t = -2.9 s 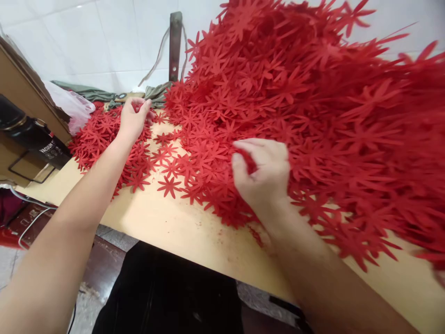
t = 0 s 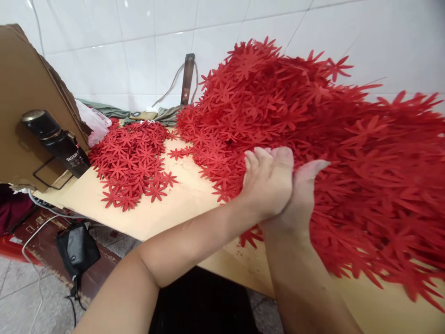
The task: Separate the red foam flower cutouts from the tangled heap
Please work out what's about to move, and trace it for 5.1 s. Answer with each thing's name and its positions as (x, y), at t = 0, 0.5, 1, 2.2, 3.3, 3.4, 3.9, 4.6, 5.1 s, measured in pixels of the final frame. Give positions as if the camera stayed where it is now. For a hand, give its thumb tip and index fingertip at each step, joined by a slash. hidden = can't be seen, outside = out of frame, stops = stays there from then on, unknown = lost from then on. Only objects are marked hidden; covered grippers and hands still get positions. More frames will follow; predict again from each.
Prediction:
small stack of red foam flower cutouts: hidden hidden (242, 183) (240, 165) (244, 172) (242, 172) (237, 170) (237, 168) (232, 165)
right hand: (310, 163)/(254, 151) (318, 163)/(254, 159) (247, 167)/(241, 167) (233, 166)/(239, 168) (234, 171)/(232, 176) (233, 171)/(230, 177) (232, 171)/(227, 183) (234, 170)/(234, 180) (232, 175)/(237, 182)

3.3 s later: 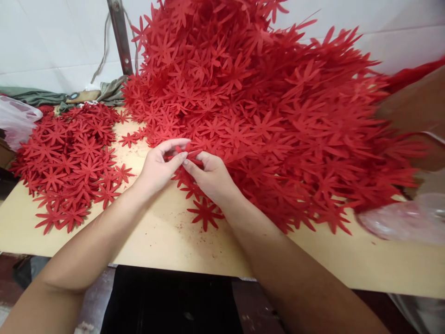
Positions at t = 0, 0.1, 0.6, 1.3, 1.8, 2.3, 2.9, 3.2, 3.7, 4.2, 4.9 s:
small stack of red foam flower cutouts: (189, 156) (187, 157) (181, 156) (181, 154) (177, 151) (162, 142) (183, 150) (182, 147) (205, 141) (182, 149) (196, 149)
left hand: (191, 156)/(190, 148) (193, 156)/(188, 155) (185, 141)/(173, 156) (188, 143)/(172, 156) (177, 139)/(171, 145) (157, 133)/(153, 148) (196, 147)/(183, 156) (180, 130)/(176, 148) (208, 137)/(201, 142) (174, 137)/(167, 135) (199, 148)/(190, 155)
right hand: (177, 159)/(179, 163) (176, 160)/(177, 165) (174, 162)/(176, 173) (176, 159)/(181, 168) (176, 163)/(185, 170) (185, 157)/(196, 162) (187, 153)/(192, 160) (212, 137)/(213, 145) (196, 148)/(198, 153) (194, 150)/(200, 159) (192, 148)/(204, 164)

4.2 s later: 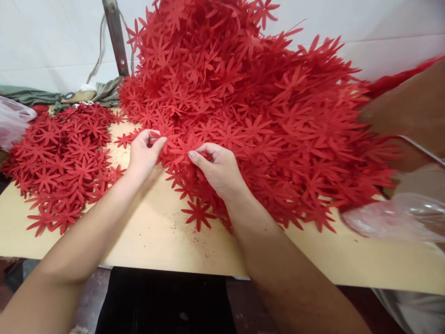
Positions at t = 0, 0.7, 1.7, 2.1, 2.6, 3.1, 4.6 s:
small stack of red foam flower cutouts: (177, 150) (190, 151) (185, 152) (187, 146) (181, 145) (187, 153) (187, 152)
left hand: (169, 139)/(162, 137) (192, 149)/(184, 157) (181, 143)/(168, 157) (180, 147)/(180, 145) (181, 151)/(179, 151) (196, 156)/(188, 152) (192, 149)/(181, 156)
right hand: (187, 152)/(193, 161) (185, 150)/(198, 165) (195, 144)/(201, 154) (195, 145)/(198, 140) (182, 155)/(186, 145) (186, 155)/(201, 150) (188, 149)/(193, 157)

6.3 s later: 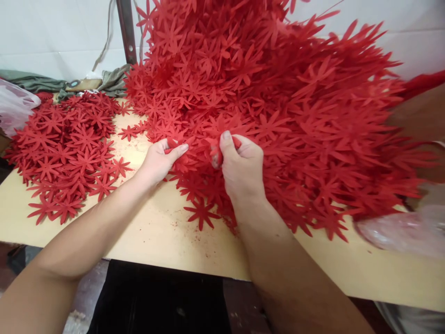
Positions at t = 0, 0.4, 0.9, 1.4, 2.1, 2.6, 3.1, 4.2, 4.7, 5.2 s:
small stack of red foam flower cutouts: (186, 148) (190, 148) (193, 148) (192, 147) (194, 148) (182, 147) (194, 147) (192, 151) (198, 149) (186, 149)
left hand: (194, 145)/(183, 149) (193, 140)/(187, 144) (205, 157)/(199, 144) (193, 151)/(192, 151) (213, 160)/(206, 154) (192, 143)/(183, 146) (200, 151)/(192, 150) (199, 149)/(181, 158) (202, 149)/(183, 157) (187, 136)/(183, 142)
right hand: (223, 127)/(219, 154) (206, 134)/(213, 149) (196, 143)/(201, 153) (197, 141)/(204, 159) (196, 144)/(195, 144) (193, 148)/(203, 131) (206, 140)/(203, 145) unknown

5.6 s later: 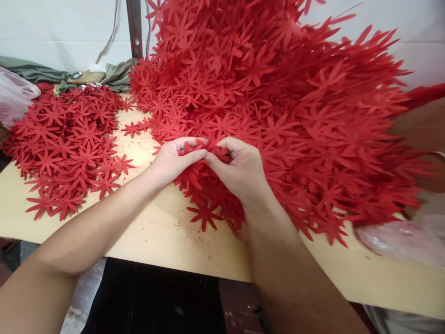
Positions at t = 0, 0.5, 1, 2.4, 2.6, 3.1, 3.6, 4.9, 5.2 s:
small stack of red foam flower cutouts: (203, 148) (183, 140) hidden (190, 146) (175, 137) (197, 151) (182, 141) (202, 154) (201, 146)
left hand: (208, 150)/(205, 144) (184, 132)/(181, 133) unknown
right hand: (199, 152)/(214, 160) (226, 142)/(242, 121) (241, 137)/(238, 142) (201, 152)/(204, 152) (206, 148)/(211, 150) (207, 149)/(209, 145) (224, 140)/(226, 129) (223, 134)/(226, 144) (240, 128)/(233, 154)

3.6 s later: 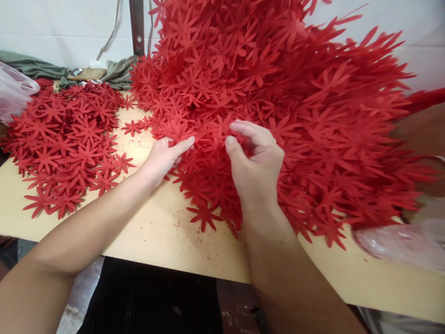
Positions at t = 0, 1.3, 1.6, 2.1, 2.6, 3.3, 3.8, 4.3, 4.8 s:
small stack of red foam flower cutouts: (184, 140) (204, 154) (203, 146) (209, 146) (208, 150) (207, 147) (206, 145) (209, 140) (207, 148)
left hand: (197, 136)/(189, 146) (203, 155)/(202, 159) (202, 146)/(191, 160) (202, 146)/(195, 157) (199, 147)/(191, 153) (199, 141)/(187, 154) (203, 140)/(181, 155) (190, 144)/(188, 150) (194, 134)/(190, 144)
right hand: (226, 140)/(228, 129) (226, 134)/(228, 144) (243, 128)/(235, 155) (231, 133)/(232, 152) (240, 131)/(239, 148) (222, 138)/(224, 143) (211, 145)/(214, 146) (231, 136)/(234, 141) (203, 150)/(209, 151)

